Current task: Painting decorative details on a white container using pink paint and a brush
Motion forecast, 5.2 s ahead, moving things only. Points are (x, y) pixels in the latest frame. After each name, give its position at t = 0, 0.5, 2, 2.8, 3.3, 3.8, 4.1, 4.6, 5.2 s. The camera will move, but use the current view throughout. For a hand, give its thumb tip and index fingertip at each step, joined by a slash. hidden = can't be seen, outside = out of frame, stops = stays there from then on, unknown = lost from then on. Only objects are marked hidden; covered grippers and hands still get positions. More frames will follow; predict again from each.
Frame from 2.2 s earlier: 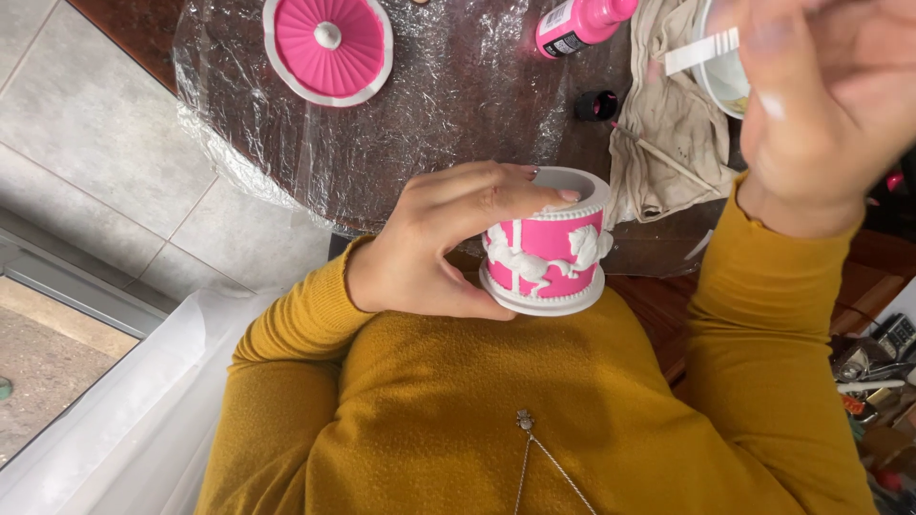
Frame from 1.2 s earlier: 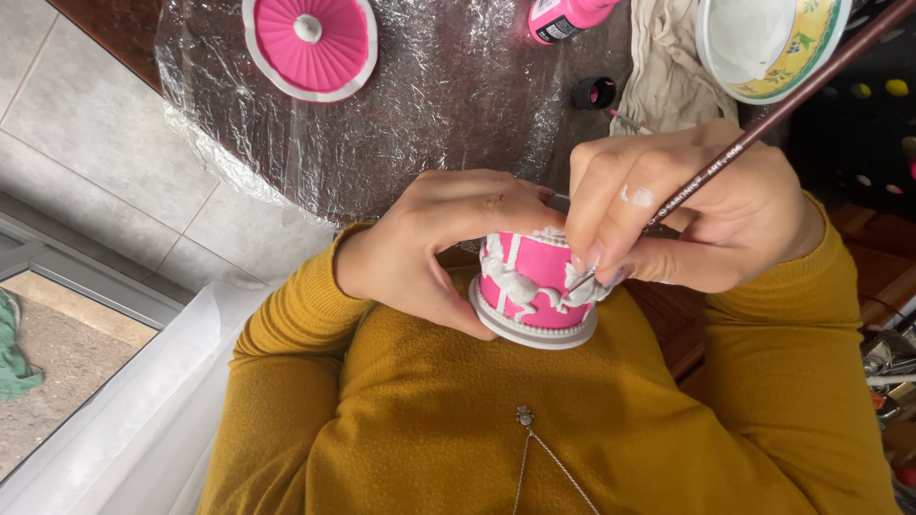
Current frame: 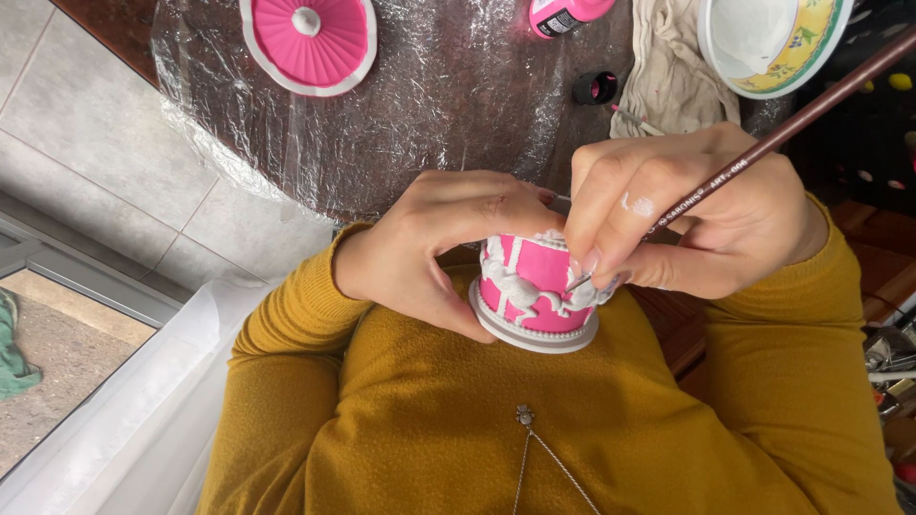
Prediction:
brown-handled paintbrush: (733, 170) (739, 168) (736, 173) (718, 171) (717, 173) (722, 176) (762, 210) (759, 200) (755, 202)
left hand: (517, 339)/(552, 231) (517, 341)/(553, 231) (518, 345)/(557, 236) (528, 337)/(554, 249) (528, 338)/(555, 249) (525, 340)/(556, 251) (527, 335)/(568, 235) stops
right hand: (609, 276)/(597, 280) (612, 264)/(602, 272) (616, 290)/(605, 283) (597, 295)/(583, 294) (595, 298)/(580, 295) (591, 301)/(580, 294) (622, 300)/(615, 301) (627, 286)/(618, 288) (621, 287)/(612, 287)

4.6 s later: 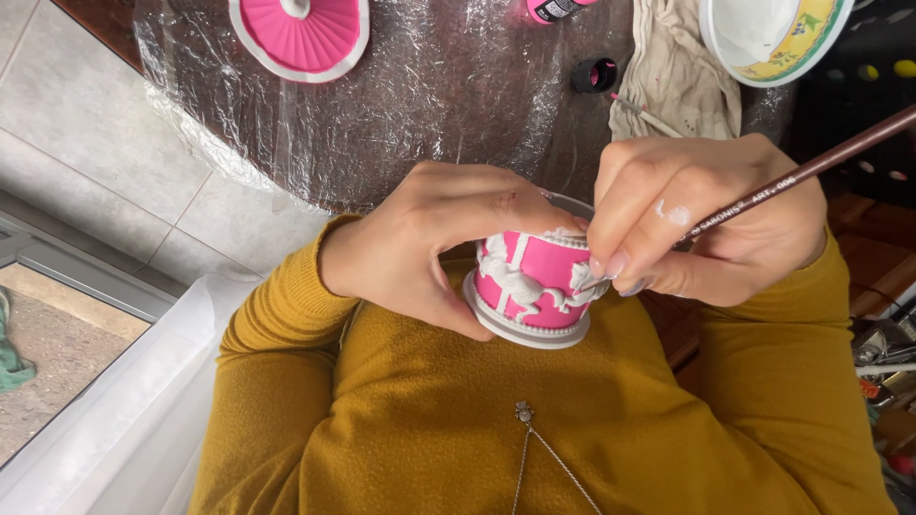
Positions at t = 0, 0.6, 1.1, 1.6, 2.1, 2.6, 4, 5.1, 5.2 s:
white and pink carousel container: (534, 278) (532, 279) (533, 279) (533, 280) (560, 230) (561, 185) (556, 182) stops
brown-handled paintbrush: (766, 193) (762, 195) (763, 198) (762, 199) (884, 278) (746, 375) (722, 368) stops
left hand: (525, 332)/(567, 229) (525, 332)/(565, 231) (525, 332)/(567, 229) (524, 333)/(565, 231) (554, 304)/(535, 194) (576, 260)/(507, 200) (572, 261)/(509, 210) stops
right hand: (629, 281)/(619, 283) (623, 282)/(614, 282) (623, 284)/(614, 282) (621, 283)/(614, 285) (805, 282)/(826, 258) (626, 297)/(695, 303) (624, 286)/(710, 313) (617, 285)/(701, 311) (616, 287)/(700, 314)

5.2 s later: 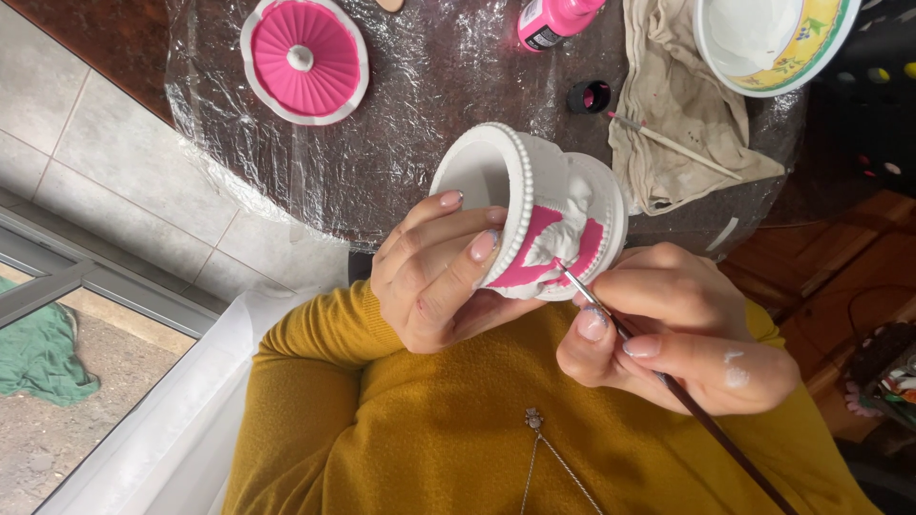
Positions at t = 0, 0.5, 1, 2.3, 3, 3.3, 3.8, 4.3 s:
white and pink carousel container: (534, 213) (532, 212) (532, 212) (527, 209) (532, 283) (540, 336) (546, 338) (527, 298)
brown-handled paintbrush: (684, 396) (679, 397) (683, 397) (670, 394) (822, 271) (649, 308) (667, 340) (819, 125)
left hand: (554, 288)/(484, 244) (549, 291)/(482, 247) (550, 290)/(483, 246) (547, 283)/(478, 246) (524, 362)/(467, 253) (499, 404)/(508, 298) (511, 392)/(523, 297) (509, 348)/(500, 237)
right hand: (591, 316)/(663, 345) (586, 320)/(655, 348) (591, 319)/(661, 348) (574, 321)/(648, 348) (766, 222)/(773, 195) (566, 337)/(597, 239) (570, 359)/(620, 282) (809, 203)/(820, 118)

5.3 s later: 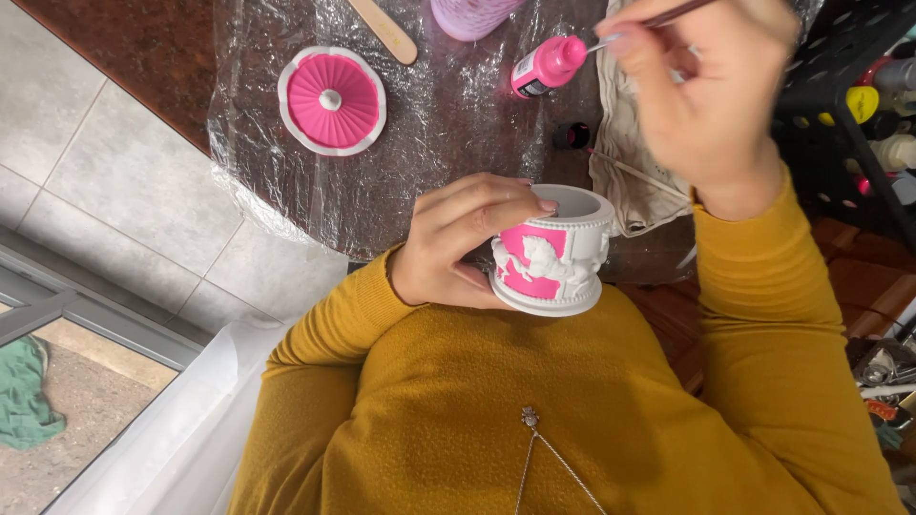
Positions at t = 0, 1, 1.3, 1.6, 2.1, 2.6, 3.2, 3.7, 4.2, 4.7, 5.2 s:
white and pink carousel container: (552, 252) (547, 283) stops
brown-handled paintbrush: (673, 14) (663, 159) (662, 169) (664, 172) (670, 177) (675, 183) (679, 178) (687, 190) (717, 210) (724, 228) (722, 230)
left hand: (541, 297)/(544, 210) (541, 312)/(552, 232) (539, 316)/(551, 235) (539, 317)/(552, 236) (538, 315)/(553, 236) (540, 319)/(553, 237) (540, 316)/(552, 237) (534, 317)/(553, 239) (543, 321)/(562, 234) stops
right hand: (622, 18)/(609, 36) (583, 256)/(580, 265) (587, 257)/(581, 269) (584, 261)/(577, 271) (585, 266)/(581, 275) (587, 271)/(577, 276) (590, 264)/(584, 270) (594, 274)/(586, 279) (611, 272)/(596, 273) (607, 277)/(591, 273) (604, 278)/(588, 274)

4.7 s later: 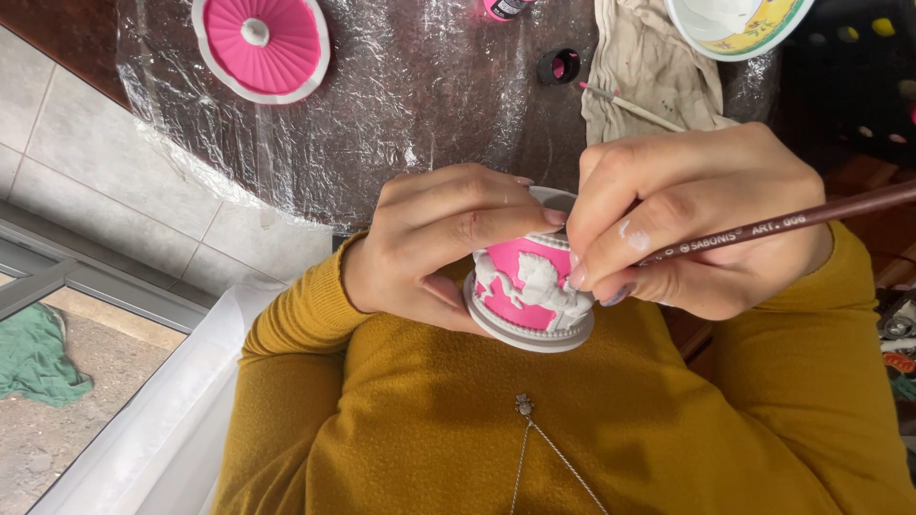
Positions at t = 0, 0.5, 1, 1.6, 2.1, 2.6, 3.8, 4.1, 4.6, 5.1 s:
white and pink carousel container: (532, 282) (532, 282) (532, 282) (534, 279) (532, 279) (529, 275) (540, 255) (539, 225) (532, 206) (532, 208)
brown-handled paintbrush: (759, 229) (755, 231) (758, 225) (765, 201) (751, 224) (743, 208) (798, 187) (827, 212) (730, 319) (723, 332)
left hand: (521, 330)/(547, 223) (524, 329)/(546, 225) (525, 332)/(546, 225) (521, 330)/(549, 222) (525, 328)/(547, 221) (533, 322)/(544, 218) (529, 312)/(540, 211) (541, 292)/(532, 184) (539, 278)/(510, 171) (538, 274)/(511, 173)
right hand: (599, 290)/(581, 278) (595, 291)/(577, 279) (595, 284)/(579, 274) (612, 275)/(591, 266) (593, 281)/(582, 272) (594, 285)/(579, 281) (703, 235)/(665, 227) (740, 213)/(739, 201) (645, 262)/(666, 256) (615, 263)/(643, 269)

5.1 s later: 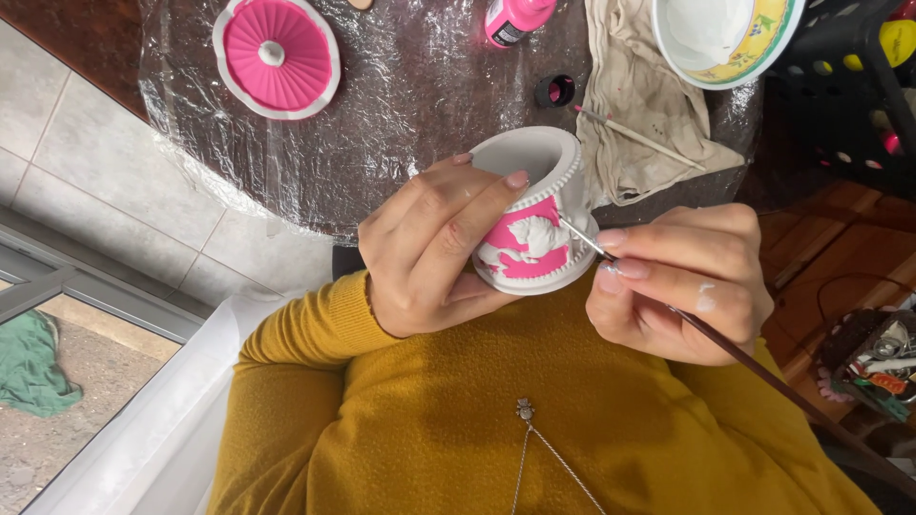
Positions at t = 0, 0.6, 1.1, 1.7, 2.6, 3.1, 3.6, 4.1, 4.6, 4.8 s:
white and pink carousel container: (532, 215) (533, 213) (532, 220) (547, 241) (559, 251) (535, 237) stops
brown-handled paintbrush: (708, 332) (715, 335) (728, 235) (682, 226) (693, 242) (637, 204) (635, 204) (630, 199) (621, 196) (621, 197)
left hand: (537, 276)/(513, 182) (535, 278)/(514, 183) (537, 290)/(500, 184) (530, 309)/(506, 169) (528, 298)/(521, 182) (530, 311)/(530, 204) (533, 300)/(526, 205) (538, 302)/(532, 207) (523, 316)/(546, 223) (532, 314)/(543, 219)
right hand: (608, 268)/(635, 274) (618, 269)/(642, 272) (694, 219)/(688, 199) (589, 277)/(653, 181) (593, 305)/(667, 205) (563, 259)/(591, 159) (559, 255)/(587, 162) (554, 251)/(584, 162) stops

